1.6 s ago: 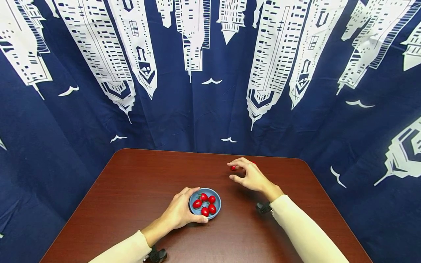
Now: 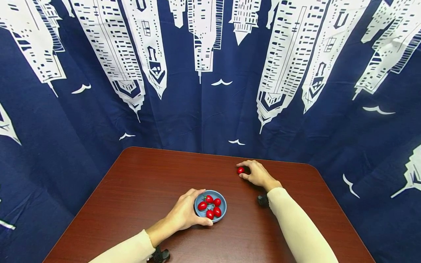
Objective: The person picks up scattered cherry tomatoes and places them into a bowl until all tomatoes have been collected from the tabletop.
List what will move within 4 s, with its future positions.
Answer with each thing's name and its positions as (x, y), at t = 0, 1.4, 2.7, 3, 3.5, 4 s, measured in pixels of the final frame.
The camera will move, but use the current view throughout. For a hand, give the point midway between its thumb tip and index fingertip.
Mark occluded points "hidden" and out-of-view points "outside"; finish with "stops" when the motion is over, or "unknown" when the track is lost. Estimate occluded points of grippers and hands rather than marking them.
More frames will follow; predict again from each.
red cherry tomato: (241, 170) (237, 173) (221, 194) (216, 197) (211, 204) (211, 204)
right hand: (243, 170) (239, 174) (223, 196) (218, 199) stops

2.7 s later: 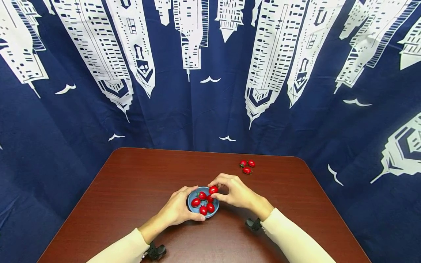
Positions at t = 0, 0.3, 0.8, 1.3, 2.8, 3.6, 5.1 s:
red cherry tomato: (213, 190) (208, 193) (204, 200) stops
right hand: (215, 192) (210, 195) (206, 196) (208, 196) (238, 174) (249, 169) (248, 176)

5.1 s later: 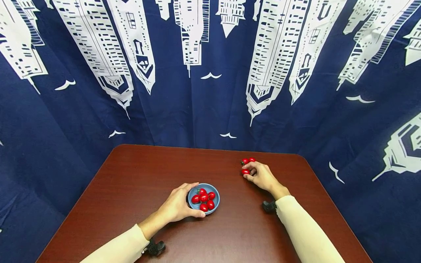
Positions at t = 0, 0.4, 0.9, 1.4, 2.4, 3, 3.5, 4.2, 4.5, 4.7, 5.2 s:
red cherry tomato: (245, 172) (243, 173) (230, 178) (211, 188) (196, 203) stops
right hand: (248, 173) (246, 174) (233, 180) (214, 190) (200, 200) (205, 196) (214, 189) (229, 176) (238, 170) (244, 167) (252, 163)

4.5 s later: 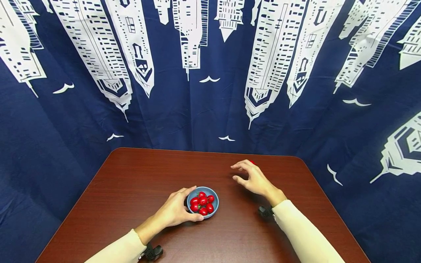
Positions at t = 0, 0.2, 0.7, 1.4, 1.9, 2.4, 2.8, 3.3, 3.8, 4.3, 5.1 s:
red cherry tomato: (252, 162) (252, 162) (252, 162) (252, 162) (252, 166) (255, 167) (255, 168) (251, 170) (243, 172) (233, 176) (219, 182)
right hand: (237, 173) (243, 169) (251, 165) (252, 164) (256, 166) (258, 166) (258, 167) (254, 168) (245, 171) (236, 176) (221, 184)

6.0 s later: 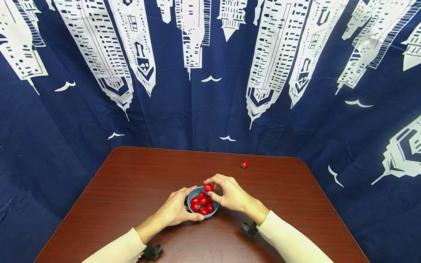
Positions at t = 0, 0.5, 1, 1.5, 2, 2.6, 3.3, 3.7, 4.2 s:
right hand: (211, 189) (212, 188) (216, 184) (226, 177) (237, 172) (246, 167) stops

